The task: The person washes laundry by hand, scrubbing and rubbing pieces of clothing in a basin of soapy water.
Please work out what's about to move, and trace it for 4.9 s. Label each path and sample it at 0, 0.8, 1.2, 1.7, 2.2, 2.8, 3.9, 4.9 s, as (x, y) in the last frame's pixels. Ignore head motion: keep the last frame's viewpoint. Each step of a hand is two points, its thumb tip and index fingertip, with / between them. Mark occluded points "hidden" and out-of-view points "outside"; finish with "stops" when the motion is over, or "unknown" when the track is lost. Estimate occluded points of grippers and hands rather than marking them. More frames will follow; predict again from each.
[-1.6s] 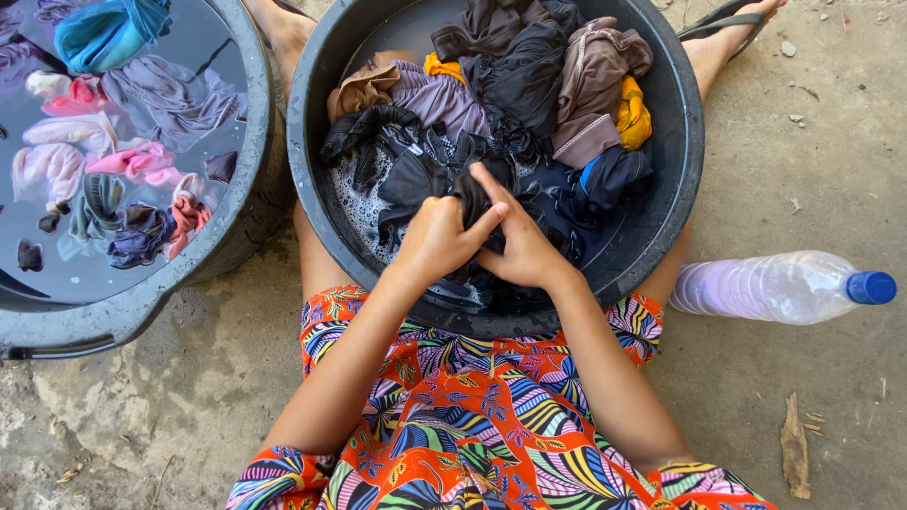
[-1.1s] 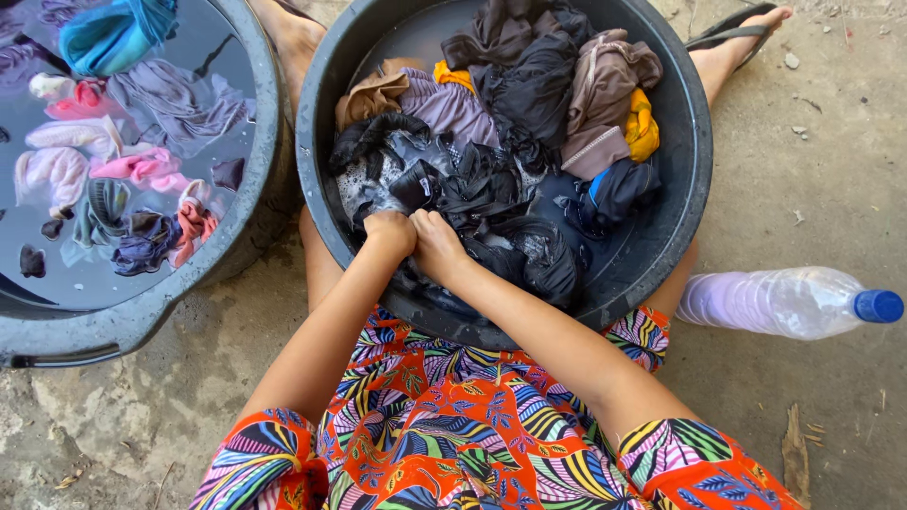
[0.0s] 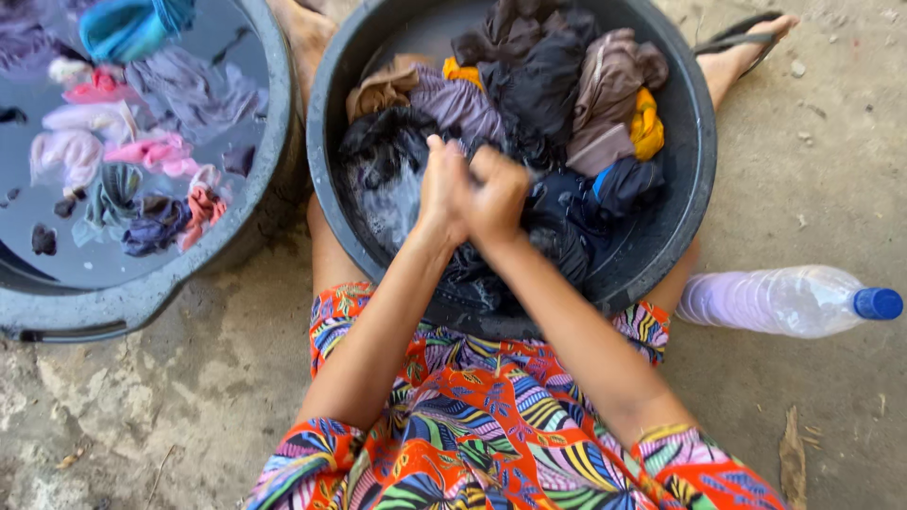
black garment: (461, 198) (469, 206) (398, 175) (412, 165) (449, 171) (431, 178) (452, 164) (522, 211)
left hand: (431, 127)/(467, 160) (470, 206)/(475, 198) (389, 124)/(403, 123) (347, 95)/(361, 92) (397, 141)/(438, 137) (435, 165)/(435, 182) (470, 192)/(468, 163) (494, 244)/(493, 194)
right hand: (454, 141)/(478, 171) (482, 166)/(512, 200) (483, 230)/(480, 166) (472, 208)/(463, 185) (398, 204)/(428, 202) (445, 123)/(453, 153) (460, 236)/(467, 203) (614, 192)/(582, 165)

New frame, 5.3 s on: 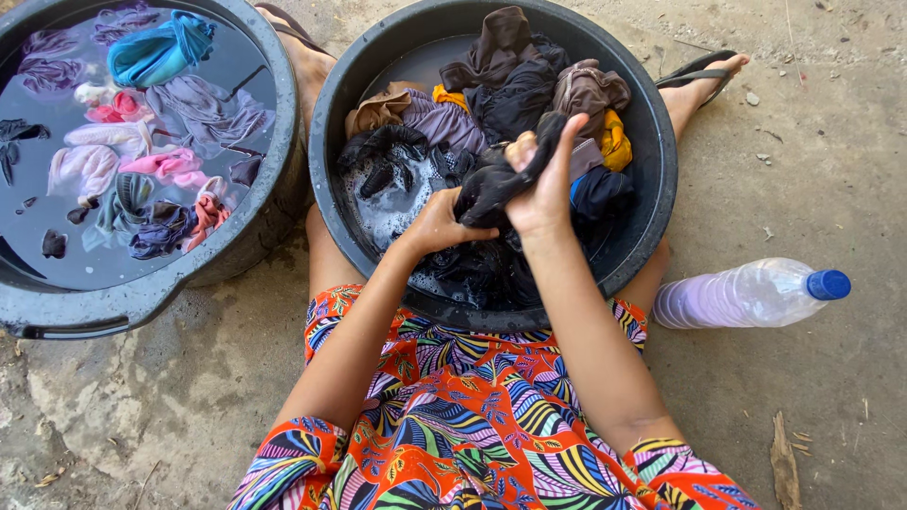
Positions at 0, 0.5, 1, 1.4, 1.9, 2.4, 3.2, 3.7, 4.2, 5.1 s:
black garment: (503, 181) (452, 187) (479, 157) (452, 132) (447, 156) (431, 177) (477, 180) (438, 197) (490, 181) (455, 185)
left hand: (493, 236)/(486, 201) (427, 160)/(465, 174) (440, 215)/(426, 192) (465, 204)/(448, 167) (374, 139)/(395, 143) (382, 113)/(403, 148) (449, 182)/(426, 150) (446, 179)/(464, 182) (500, 191)/(505, 197) (469, 219)/(460, 219)
right hand: (586, 121)/(540, 153) (430, 242)/(452, 218) (563, 112)/(543, 123) (503, 93)/(497, 109) (538, 141)/(526, 170) (423, 250)/(456, 128) (517, 164)/(503, 157) (438, 194)/(444, 144) (538, 167)/(513, 144) (481, 208)/(448, 163)

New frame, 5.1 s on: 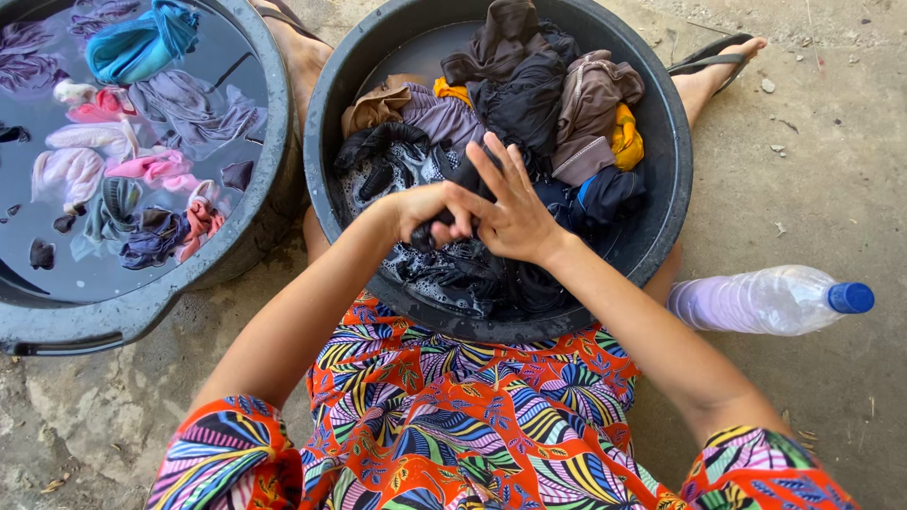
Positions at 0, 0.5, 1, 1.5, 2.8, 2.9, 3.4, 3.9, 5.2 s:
black garment: (459, 195) (484, 187) (489, 203) (485, 207) (151, 203) stops
black garment with worn gray patch: hidden hidden hidden hidden hidden hidden (426, 226) (459, 214) (418, 207)
left hand: (474, 223)/(464, 223) (472, 191)/(468, 171) (479, 220)/(482, 183) (477, 225)/(478, 192) (339, 169)/(337, 158) (402, 186)/(401, 173) (414, 232)/(410, 224) (470, 222)/(458, 211) (411, 211)/(409, 187)
right hand: (487, 217)/(452, 171) (481, 192)/(486, 171) (484, 213)/(493, 189) (486, 227)/(482, 202) (374, 147)/(365, 140) (421, 167)/(419, 166) (425, 245)/(426, 240) (474, 198)/(474, 162) (408, 242)/(401, 219)

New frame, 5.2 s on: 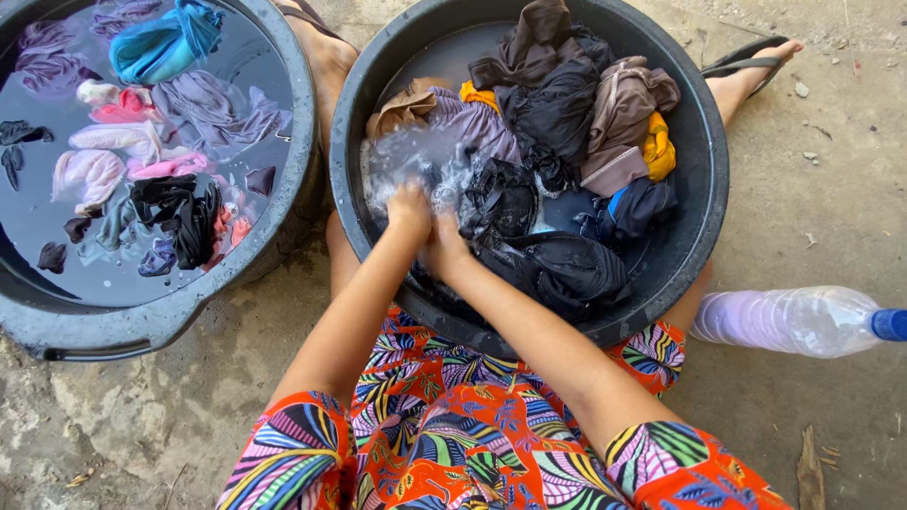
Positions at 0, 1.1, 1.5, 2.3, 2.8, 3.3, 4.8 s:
black garment with worn gray patch: (432, 210) (512, 206) (529, 219) (520, 199) (479, 222) (489, 218) (483, 231)
left hand: (425, 213)/(422, 188) (500, 185)/(485, 212) (492, 249)/(488, 230) (451, 190)/(477, 198) (439, 175)/(467, 195) (488, 192)/(470, 205) (466, 175)/(483, 223)
right hand: (422, 247)/(415, 222) (505, 216)/(503, 187) (576, 184)/(570, 170) (546, 176)/(528, 180) (475, 170)/(480, 205) (509, 176)/(494, 179) (481, 181)/(488, 203)

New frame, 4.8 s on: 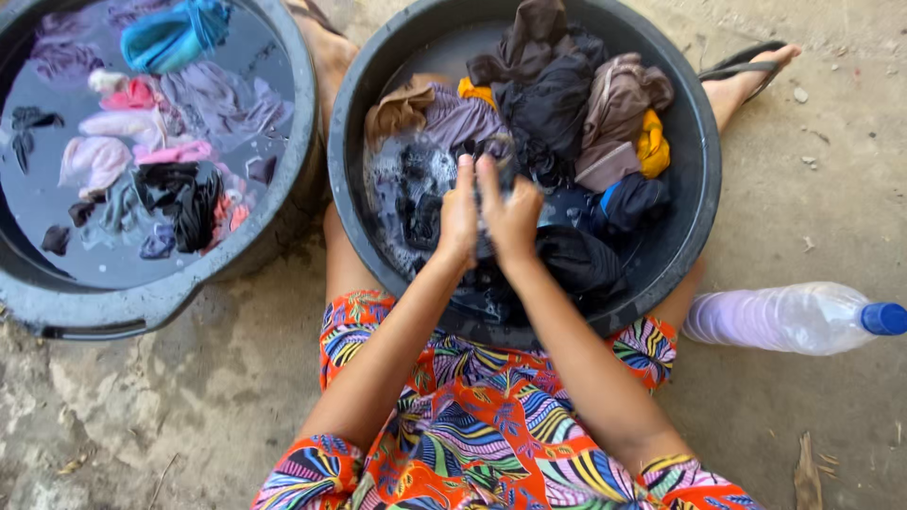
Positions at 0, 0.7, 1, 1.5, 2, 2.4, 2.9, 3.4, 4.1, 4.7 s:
black garment with worn gray patch: (482, 213) (493, 210) (463, 217) (465, 193) (482, 211) (531, 182) (495, 129) (493, 102) (495, 158) (509, 162)
left hand: (468, 158)/(483, 206) (498, 186)/(510, 195) (459, 170)/(471, 189) (429, 134)/(460, 175) (458, 143)/(473, 172) (503, 236)/(476, 231) (526, 163)/(519, 163) (534, 134)/(529, 101) (482, 113)/(467, 147) (495, 151)/(515, 144)
right hand: (481, 160)/(488, 184) (499, 135)/(504, 173) (486, 221)/(480, 212) (430, 213)/(465, 218) (484, 150)/(506, 177) (609, 98)/(587, 118) (499, 189)/(514, 163) (552, 121)/(551, 88) (577, 138)/(554, 141) (504, 196)/(516, 161)

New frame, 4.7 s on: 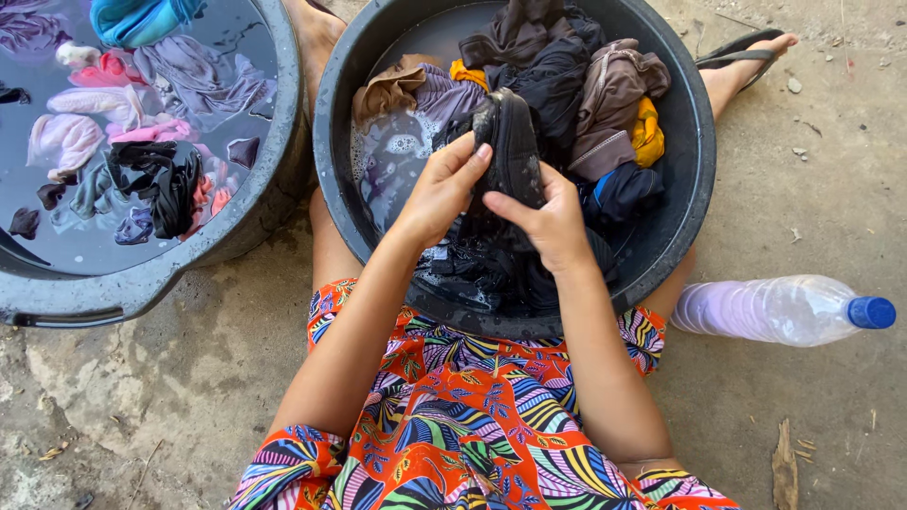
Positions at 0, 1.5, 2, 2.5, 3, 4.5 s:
black garment with worn gray patch: (505, 159) (486, 160) (486, 164) (479, 171) (466, 173) (466, 159)
left hand: (490, 147)/(510, 141) (432, 130)/(463, 166) (476, 160)/(493, 179) (465, 149)/(469, 185) (452, 154)/(465, 156) (426, 199)/(411, 186)
right hand: (499, 194)/(511, 157) (446, 202)/(471, 227) (494, 131)/(491, 165) (505, 132)/(494, 147) (486, 171)/(511, 138) (430, 231)/(432, 196)

